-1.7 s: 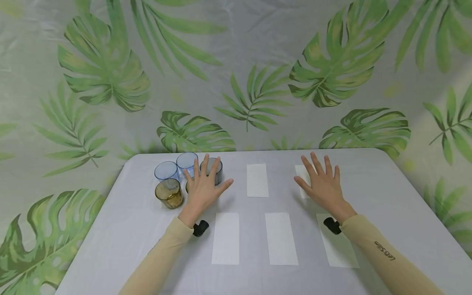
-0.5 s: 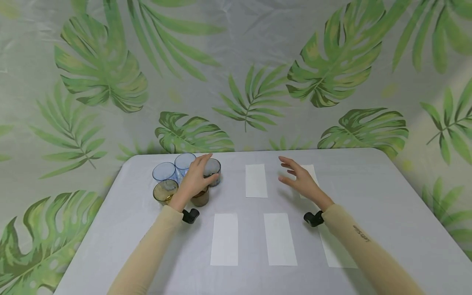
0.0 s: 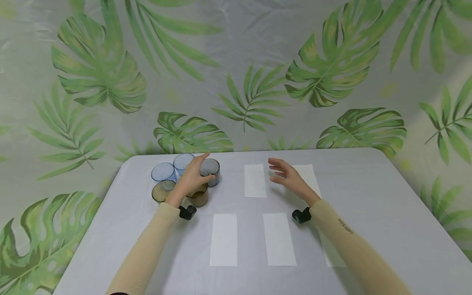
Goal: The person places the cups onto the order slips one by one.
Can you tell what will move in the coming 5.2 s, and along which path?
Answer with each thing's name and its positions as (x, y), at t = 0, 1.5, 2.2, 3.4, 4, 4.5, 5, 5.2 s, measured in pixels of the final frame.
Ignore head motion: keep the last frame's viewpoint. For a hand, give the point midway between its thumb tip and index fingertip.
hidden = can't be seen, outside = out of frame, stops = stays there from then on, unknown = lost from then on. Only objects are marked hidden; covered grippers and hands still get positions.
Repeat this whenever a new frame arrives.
gray glass cup: (210, 172) (220, 168) (242, 169) (257, 172) stops
left hand: (216, 164) (227, 162) (248, 164) (261, 166) (261, 167) (260, 165) (251, 165) (246, 165)
right hand: (272, 169) (263, 178) (263, 178) (264, 178) (264, 178) (265, 177) (265, 175) (268, 173)

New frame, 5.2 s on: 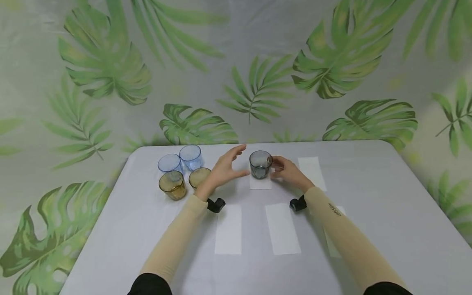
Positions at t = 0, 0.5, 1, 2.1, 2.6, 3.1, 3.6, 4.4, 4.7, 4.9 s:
amber glass cup: (199, 179) (199, 179) (199, 179) (199, 179) (201, 183) (216, 181) (230, 182) (255, 182) (266, 181) (272, 180)
left hand: (251, 158) (235, 160) (218, 169) (210, 176) (212, 176) (226, 174) (240, 174) (263, 175) (272, 174) (278, 172)
right hand: (273, 166) (284, 162) (297, 162) (315, 163) (316, 167) (317, 169) stops

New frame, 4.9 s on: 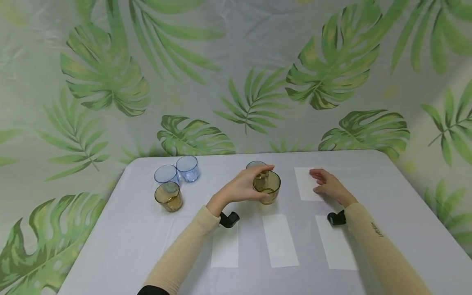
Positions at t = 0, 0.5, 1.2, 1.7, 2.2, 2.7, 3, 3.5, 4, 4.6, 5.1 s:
amber glass cup: (267, 187) (279, 184) (292, 179) (301, 175) (308, 176) (313, 176) (313, 176) (311, 175) stops
left hand: (274, 181) (287, 177) (299, 172) (307, 169) (314, 168) (319, 168) (319, 168) (311, 163) (308, 166) (290, 168) (256, 171)

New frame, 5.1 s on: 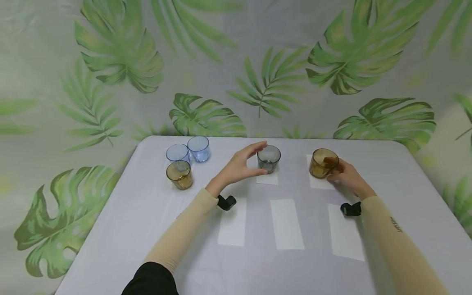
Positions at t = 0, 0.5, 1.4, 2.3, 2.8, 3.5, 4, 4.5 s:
amber glass cup: (180, 175) (180, 175) (180, 175) (180, 175) (179, 174) (180, 174) (183, 175) (200, 173)
left hand: (269, 157) (238, 159) (191, 165) (182, 172) (181, 172) (180, 171) (185, 171) (200, 169)
right hand: (328, 168) (334, 167) (345, 176) (347, 192) (353, 205) (349, 213) (351, 214) (349, 217)

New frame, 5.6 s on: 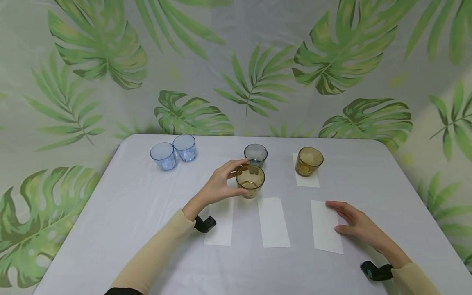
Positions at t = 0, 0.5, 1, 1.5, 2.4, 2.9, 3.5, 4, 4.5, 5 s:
amber glass cup: (250, 180) (275, 188) (301, 198) (319, 209) (334, 215) stops
left hand: (251, 176) (277, 183) (302, 194) (321, 204) (336, 211) (338, 212) (317, 203) (291, 193) (257, 181) (211, 162)
right hand: (331, 214) (331, 215) (330, 215) (333, 215) (335, 213) (336, 214) (336, 214) (336, 214) (345, 204) (350, 195)

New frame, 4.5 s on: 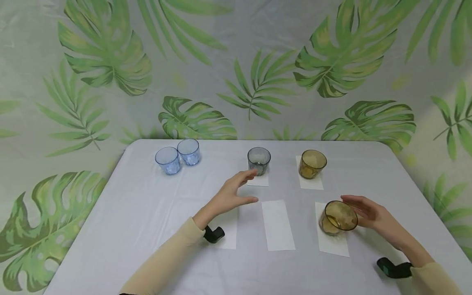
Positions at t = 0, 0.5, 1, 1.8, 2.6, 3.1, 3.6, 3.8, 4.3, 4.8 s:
blue glass cup: (168, 161) (168, 161) (168, 161) (168, 161) (168, 161) (168, 161) (168, 164) (173, 166) (193, 172) (210, 176)
left hand: (260, 183) (214, 165) (183, 159) (171, 156) (172, 155) (170, 156) (170, 159) (175, 161) (195, 166) (213, 171)
right hand: (349, 206) (353, 196) (348, 192) (324, 195) (300, 200) (288, 206) (283, 211) (283, 213) (284, 216) (284, 218)

